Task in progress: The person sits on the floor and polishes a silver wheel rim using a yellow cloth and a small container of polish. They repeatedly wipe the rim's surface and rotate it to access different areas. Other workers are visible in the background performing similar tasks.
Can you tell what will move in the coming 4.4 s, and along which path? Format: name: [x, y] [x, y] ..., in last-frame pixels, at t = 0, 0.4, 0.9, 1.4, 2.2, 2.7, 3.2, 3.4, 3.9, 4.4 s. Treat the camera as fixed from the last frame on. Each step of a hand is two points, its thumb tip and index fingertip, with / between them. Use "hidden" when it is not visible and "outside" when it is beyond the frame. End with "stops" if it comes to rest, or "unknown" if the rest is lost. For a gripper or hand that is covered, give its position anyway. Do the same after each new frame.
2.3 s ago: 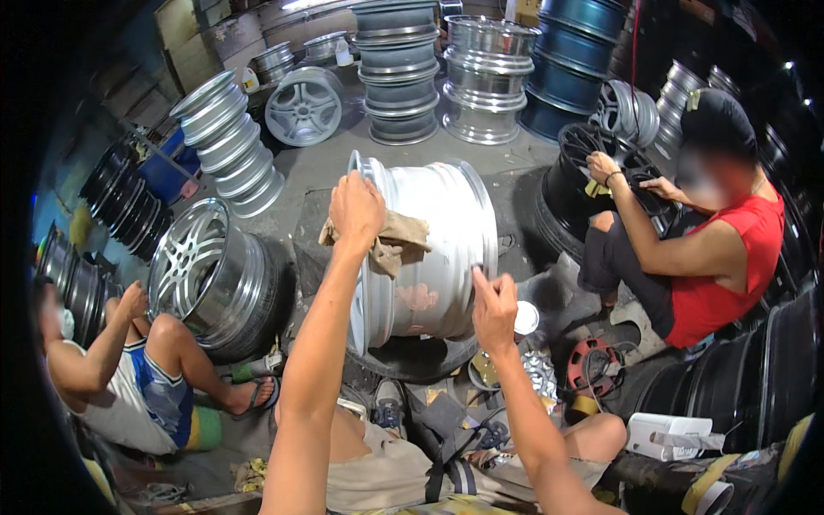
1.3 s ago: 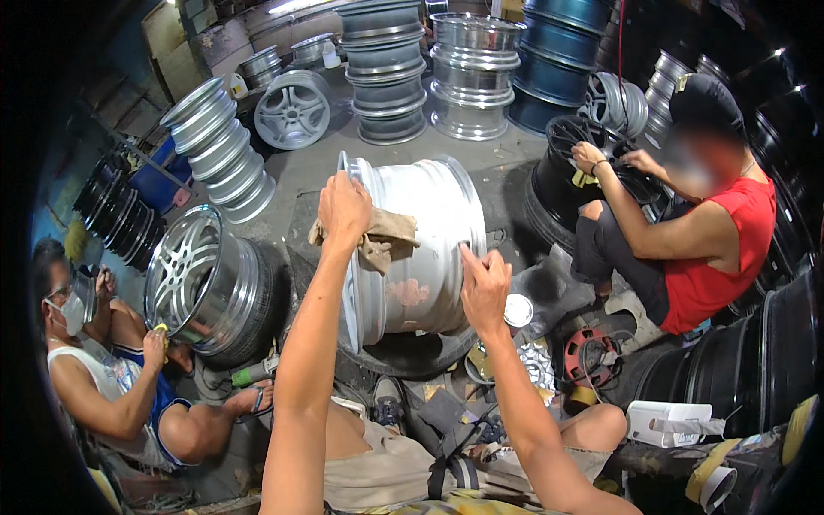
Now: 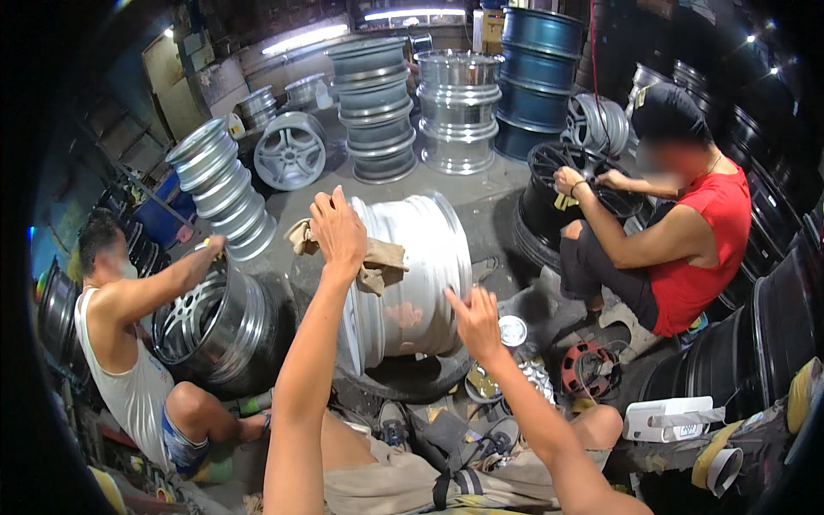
beige cloth rag: [371, 259] [426, 224] [433, 310] hidden hidden hidden hidden hidden hidden hidden
small dark sandpaper piece: [448, 290] [459, 301] [488, 340] [503, 346] [495, 338] [490, 341] [494, 352] [496, 356] [475, 358] [471, 353]
left hand: [351, 203]/[340, 189] [443, 185]/[426, 177] [445, 330]/[462, 300] [425, 470]/[433, 468] [429, 475]/[429, 470] [452, 356]/[447, 336] [454, 312]/[460, 279] [453, 356]/[453, 332] [370, 386]/[355, 376] [369, 370]/[356, 365]
right hand: [461, 304]/[450, 285] [462, 319]/[455, 301] [488, 346]/[488, 336] [504, 343]/[503, 341] [488, 335]/[488, 335] [483, 339]/[488, 337] [486, 351]/[492, 354] [484, 355]/[490, 358] [466, 357]/[471, 357] [462, 350]/[470, 349]

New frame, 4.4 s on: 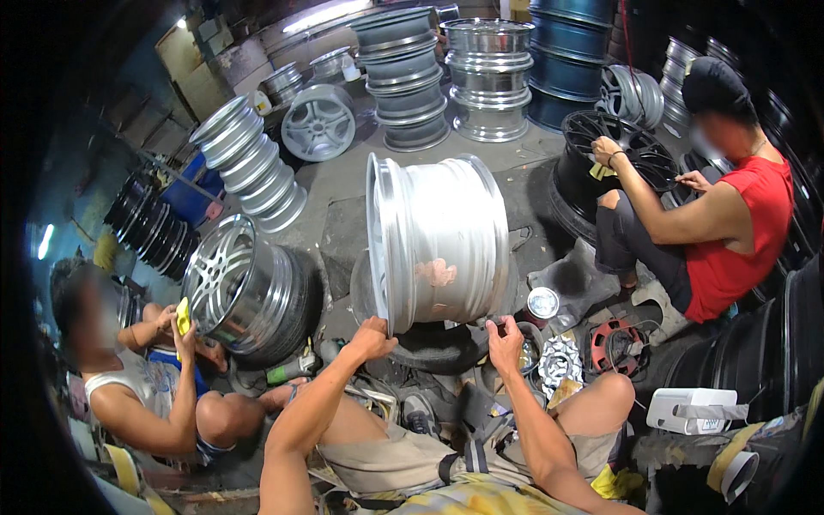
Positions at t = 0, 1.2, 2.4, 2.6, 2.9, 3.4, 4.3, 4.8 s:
small dark sandpaper piece: [498, 324] [411, 236] hidden hidden hidden [403, 211] [410, 214] [411, 241]
left hand: [394, 341]/[382, 336] [380, 167]/[371, 175] [375, 176]/[376, 179] [370, 174]/[372, 177] [367, 175]/[370, 179] [383, 173]/[380, 177] stops
right hand: [489, 321]/[497, 320] [411, 257]/[411, 235] [401, 246]/[402, 230] [399, 241]/[400, 220] [400, 250]/[401, 231] [410, 234]/[408, 217] [417, 238]/[413, 221] [412, 256]/[409, 239]

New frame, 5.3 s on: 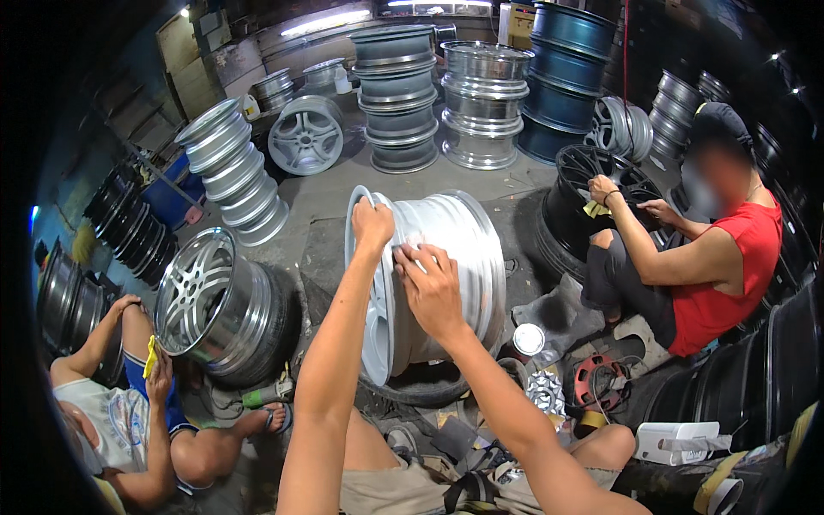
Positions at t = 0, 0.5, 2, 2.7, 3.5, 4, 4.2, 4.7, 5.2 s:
small dark sandpaper piece: [400, 251] [402, 279] hidden hidden hidden [553, 322] [561, 335] [546, 343] [544, 347]
left hand: [378, 204]/[372, 206] [371, 205]/[369, 208] [381, 205]/[374, 206] [375, 198]/[370, 203] [367, 202]/[358, 206] [399, 270]/[396, 238] [432, 353]/[431, 326] [434, 479]/[431, 478] [459, 452]/[448, 449]
right hand: [405, 280]/[402, 260] [402, 295]/[400, 276] [405, 273]/[405, 254] [410, 271]/[408, 254] [358, 256]/[365, 217] [552, 328]/[547, 319] [568, 341]/[563, 335] [550, 347]/[548, 344] [541, 350]/[540, 348]

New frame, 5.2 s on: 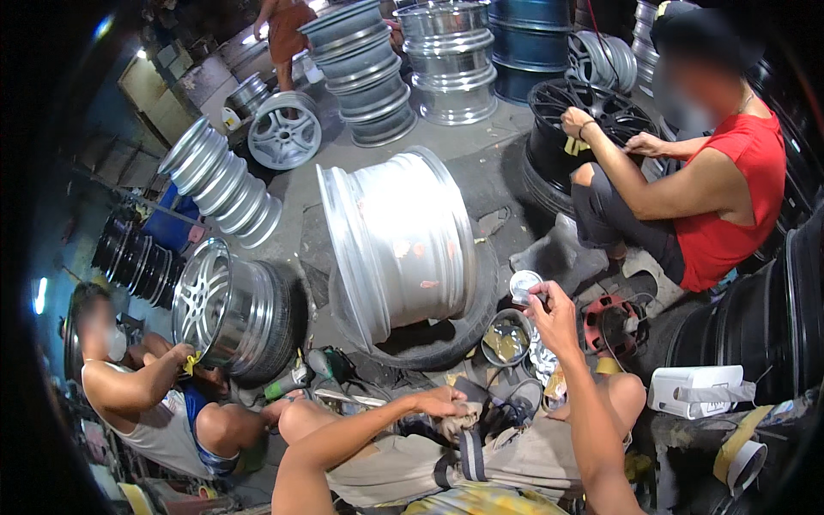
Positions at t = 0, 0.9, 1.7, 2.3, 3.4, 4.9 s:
beige cloth rag: [460, 412] [428, 316] [470, 378] [465, 383] [351, 230] [357, 362]
small dark sandpaper piece: [536, 294] hidden hidden hidden [526, 317] [508, 336]
left hand: [467, 414]/[456, 411] [406, 309]/[404, 298] [457, 395]/[464, 379] [452, 371]/[460, 357] [368, 236]/[371, 223] [387, 356]/[379, 346]
right hand: [533, 298]/[533, 295] [461, 364]/[459, 356] [462, 368]/[474, 372] [455, 398]/[477, 387] [512, 321]/[518, 318] [509, 346]/[515, 340]

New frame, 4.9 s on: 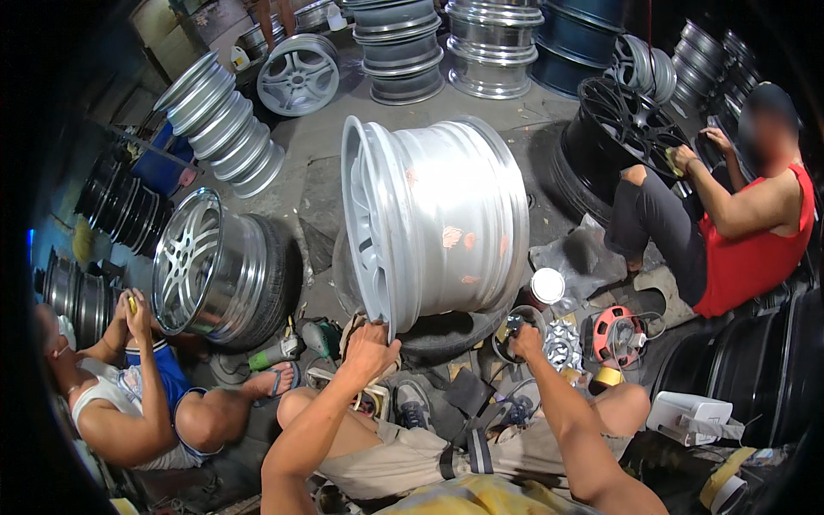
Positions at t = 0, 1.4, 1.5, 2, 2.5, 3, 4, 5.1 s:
beige cloth rag: [360, 345] [405, 320] [405, 323] [387, 194] [419, 196] [418, 197] [429, 194] [445, 283]
small dark sandpaper piece: [514, 328] [544, 300] [542, 291] [488, 246] [492, 228] [497, 256] [503, 227] [542, 305]
left hand: [395, 342]/[386, 329] [378, 240]/[372, 268] [377, 244]/[366, 272] [366, 126]/[332, 121] [386, 138]/[365, 136] [388, 138]/[368, 136] [393, 139]/[372, 137] [466, 312]/[480, 300]
right hand: [514, 338]/[520, 333] [541, 302]/[544, 295] [537, 297]/[541, 285] [498, 275]/[494, 248] [498, 261]/[495, 233] [499, 274]/[500, 247] [506, 270]/[503, 237] [536, 302]/[537, 297]

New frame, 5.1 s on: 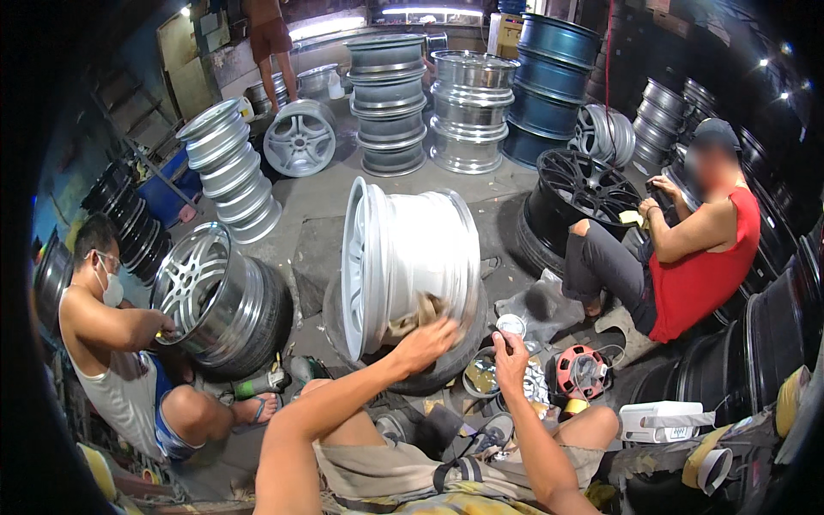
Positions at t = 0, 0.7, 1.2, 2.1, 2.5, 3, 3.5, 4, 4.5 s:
beige cloth rag: [420, 319] [391, 322] [375, 308] [380, 244] [380, 244] [383, 246] stops
small dark sandpaper piece: [502, 337] [478, 321] [470, 311] [464, 266] [459, 266] [464, 280] [465, 281] [466, 264] [463, 284]
left hand: [438, 344]/[449, 333] [370, 277]/[358, 273] [371, 271]/[358, 275] [375, 190]/[359, 195] [375, 189]/[361, 196] stops
right hand: [497, 335]/[498, 332] [470, 314]/[478, 318] [465, 306]/[473, 318] [460, 268]/[472, 277] [458, 272]/[470, 285] [460, 277]/[471, 289] [464, 277]/[473, 290] [463, 269]/[473, 282] [460, 280]/[469, 292]

